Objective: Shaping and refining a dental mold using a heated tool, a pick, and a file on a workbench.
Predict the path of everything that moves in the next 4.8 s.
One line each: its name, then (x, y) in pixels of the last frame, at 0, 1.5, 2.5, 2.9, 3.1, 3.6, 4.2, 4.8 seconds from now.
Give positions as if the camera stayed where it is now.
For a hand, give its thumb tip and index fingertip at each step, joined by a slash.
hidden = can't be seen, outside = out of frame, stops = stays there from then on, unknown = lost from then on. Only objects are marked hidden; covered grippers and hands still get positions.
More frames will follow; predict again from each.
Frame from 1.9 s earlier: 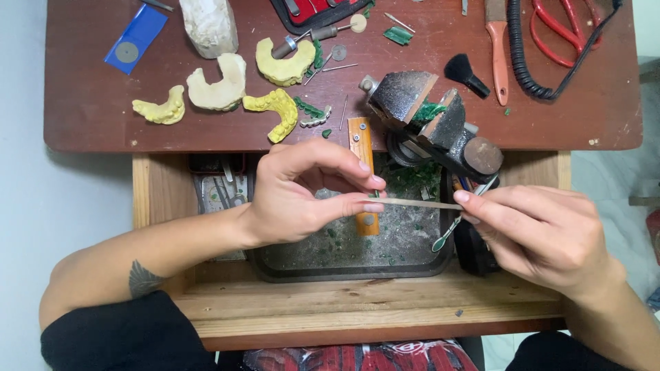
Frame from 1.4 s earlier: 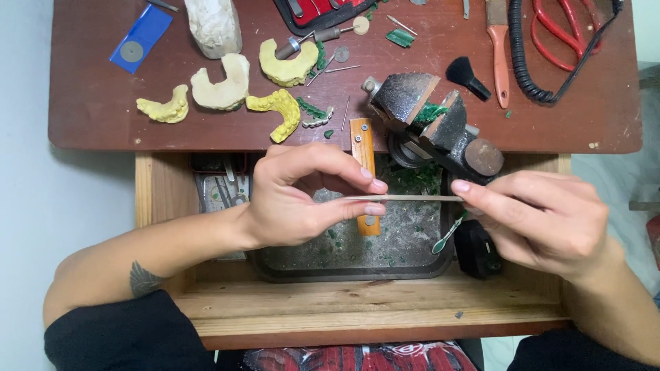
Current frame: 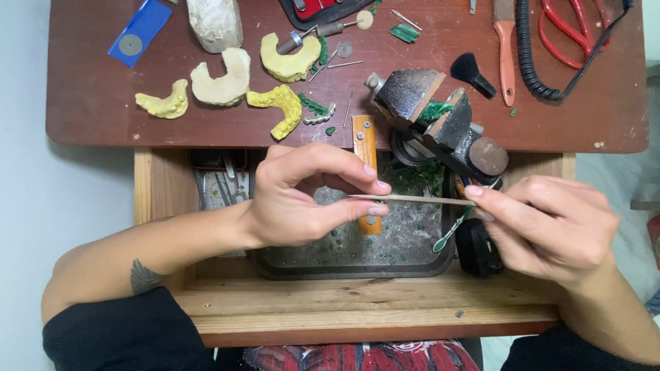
thin metal needle file: (421, 199) (451, 210) (429, 206) (432, 207) (430, 207) (461, 216) stops
left hand: (383, 212)/(371, 176) (383, 223)/(368, 180) (386, 216)/(370, 178) (386, 216)/(370, 173) (388, 220)/(371, 175) (386, 226)/(369, 181) (390, 222)/(377, 174) (391, 220)/(378, 171)
right hand: (484, 203)/(474, 191) (501, 212)/(511, 201) (480, 210)/(492, 209) (481, 214)/(493, 209) (479, 215)/(494, 211) (516, 219)/(526, 209) (516, 233)/(527, 216) (518, 243)/(525, 223)

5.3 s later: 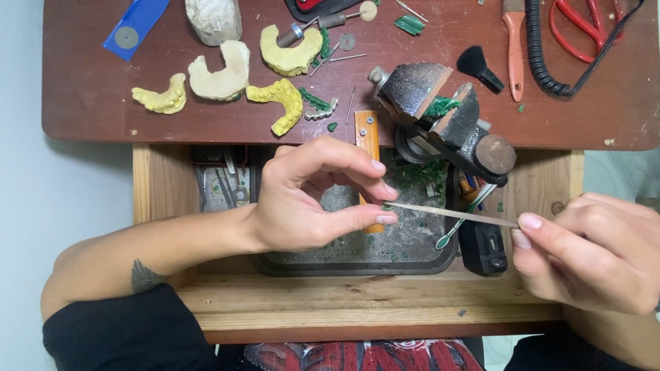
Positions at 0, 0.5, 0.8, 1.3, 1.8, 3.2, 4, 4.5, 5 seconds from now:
thin metal needle file: (460, 215) (474, 203) (465, 212) (452, 213) (455, 216) (470, 210) (455, 221) (450, 218) (463, 216)
left hand: (389, 220)/(376, 171) (389, 211)/(382, 203) (390, 216)/(380, 201) (396, 219)/(382, 202) (396, 220)/(384, 203) (396, 222)/(381, 208) stops
right hand: (520, 232)/(532, 215) (535, 218)/(546, 201) (522, 226)/(533, 208) (508, 221)/(516, 210) (512, 230)/(518, 212) (527, 222)/(539, 207) (513, 239)/(522, 221) (509, 233)/(515, 217) (524, 228)/(530, 210)

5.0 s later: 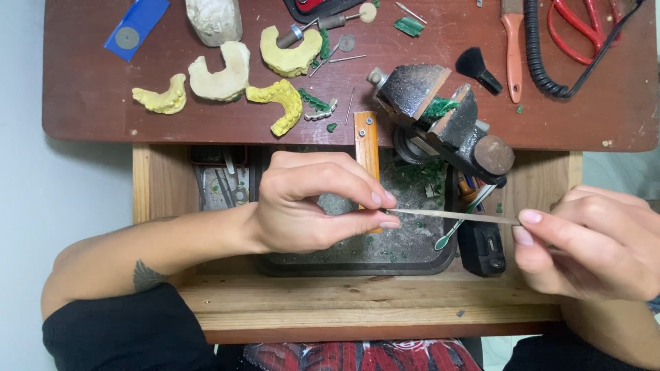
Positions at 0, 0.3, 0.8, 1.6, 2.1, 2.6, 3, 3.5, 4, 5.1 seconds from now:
thin metal needle file: (462, 216) (462, 223) (445, 217) (445, 215) (447, 216) (471, 213) (467, 212) (444, 218) stops
left hand: (397, 228)/(378, 206) (399, 227)/(379, 204) (396, 227)/(375, 208) (395, 228)/(374, 211) (395, 225)/(372, 210) (393, 224)/(381, 210) (390, 224)/(382, 212) (393, 225)/(379, 192) (397, 229)/(384, 194) (392, 219)/(380, 186)
right hand: (522, 229)/(529, 210) (520, 233)/(525, 217) (500, 228)/(508, 215) (498, 226)/(508, 212) (497, 235)/(509, 214) (532, 219)/(542, 207) (525, 218)/(536, 205) (501, 231)/(511, 216) stops

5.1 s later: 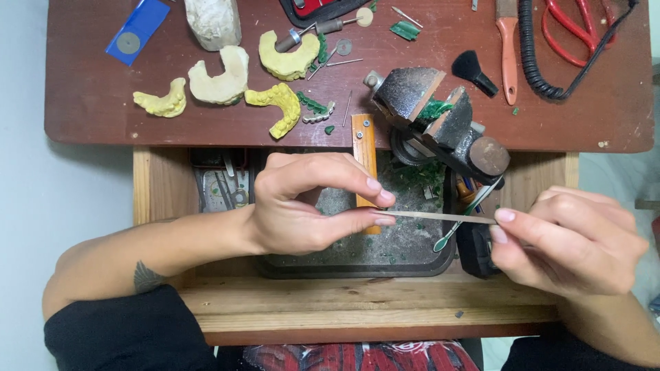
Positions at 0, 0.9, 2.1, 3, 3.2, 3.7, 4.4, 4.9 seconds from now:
thin metal needle file: (443, 216) (451, 220) (460, 220) (452, 220) (456, 221) (455, 218) (448, 214) (472, 211)
left hand: (389, 220)/(377, 188) (393, 225)/(379, 187) (390, 221)/(377, 203) (392, 214)/(379, 199) (394, 216)/(383, 202) (393, 215)/(383, 202) (393, 215)/(380, 201) (389, 216)/(376, 207)
right hand: (498, 230)/(508, 214) (506, 235)/(514, 217) (516, 230)/(522, 215) (503, 240)/(512, 220) (509, 240)/(520, 218) (511, 235)/(516, 216) (494, 231)/(508, 215) (532, 224)/(541, 209)

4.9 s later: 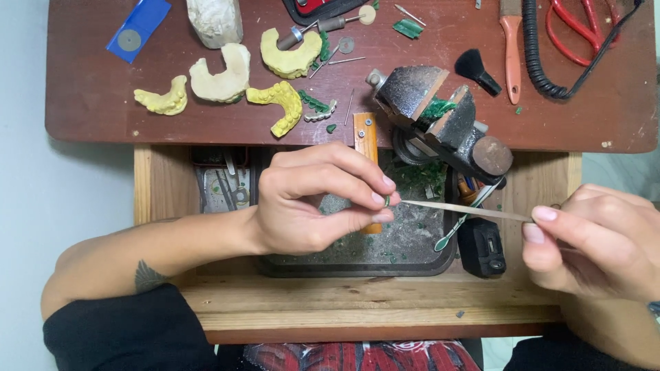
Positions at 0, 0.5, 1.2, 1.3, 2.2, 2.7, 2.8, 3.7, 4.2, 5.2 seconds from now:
thin metal needle file: (474, 210) (449, 216) (452, 218) (447, 216) (448, 215) (446, 215) (449, 216) (469, 211) (444, 218) (452, 223)
small green wax tooth piece: (387, 201) (387, 205) (385, 210) (385, 209) (384, 208) (385, 207) (385, 208) (385, 212) stops
left hand: (391, 215)/(378, 206) (392, 218)/(371, 207) (397, 225)/(374, 211) (397, 225)/(373, 208) (395, 223)/(371, 209) (397, 221)/(369, 208) (395, 219)/(368, 209) (393, 227)/(371, 201) stops
right hand: (535, 224)/(544, 209) (507, 227)/(515, 212) (508, 233)/(516, 215) (496, 241)/(512, 215) (507, 227)/(516, 214) (499, 233)/(509, 216) (504, 231)/(514, 216) (527, 218)/(539, 206) (499, 228)/(507, 214) (509, 232)/(516, 219)

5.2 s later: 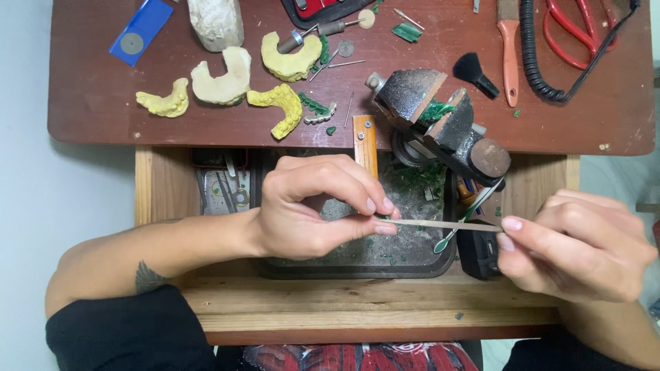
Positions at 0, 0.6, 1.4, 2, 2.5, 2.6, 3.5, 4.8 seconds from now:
thin metal needle file: (450, 225) (443, 221) (446, 229) (440, 222) (448, 223) (446, 224) (431, 224) (462, 221)
left hand: (393, 232)/(366, 215) (395, 233)/(370, 212) (391, 246)/(367, 221) (397, 242)/(371, 219) (392, 238)/(366, 217) (393, 238)/(368, 218) (398, 241)/(374, 218) (392, 228)/(379, 216)
right hand: (506, 234)/(513, 221) (494, 244)/(505, 222) (502, 232)/(509, 221) (494, 228)/(499, 217) (504, 230)/(510, 217) (500, 228)/(507, 217) (486, 230)/(491, 217) (520, 223)/(529, 211)

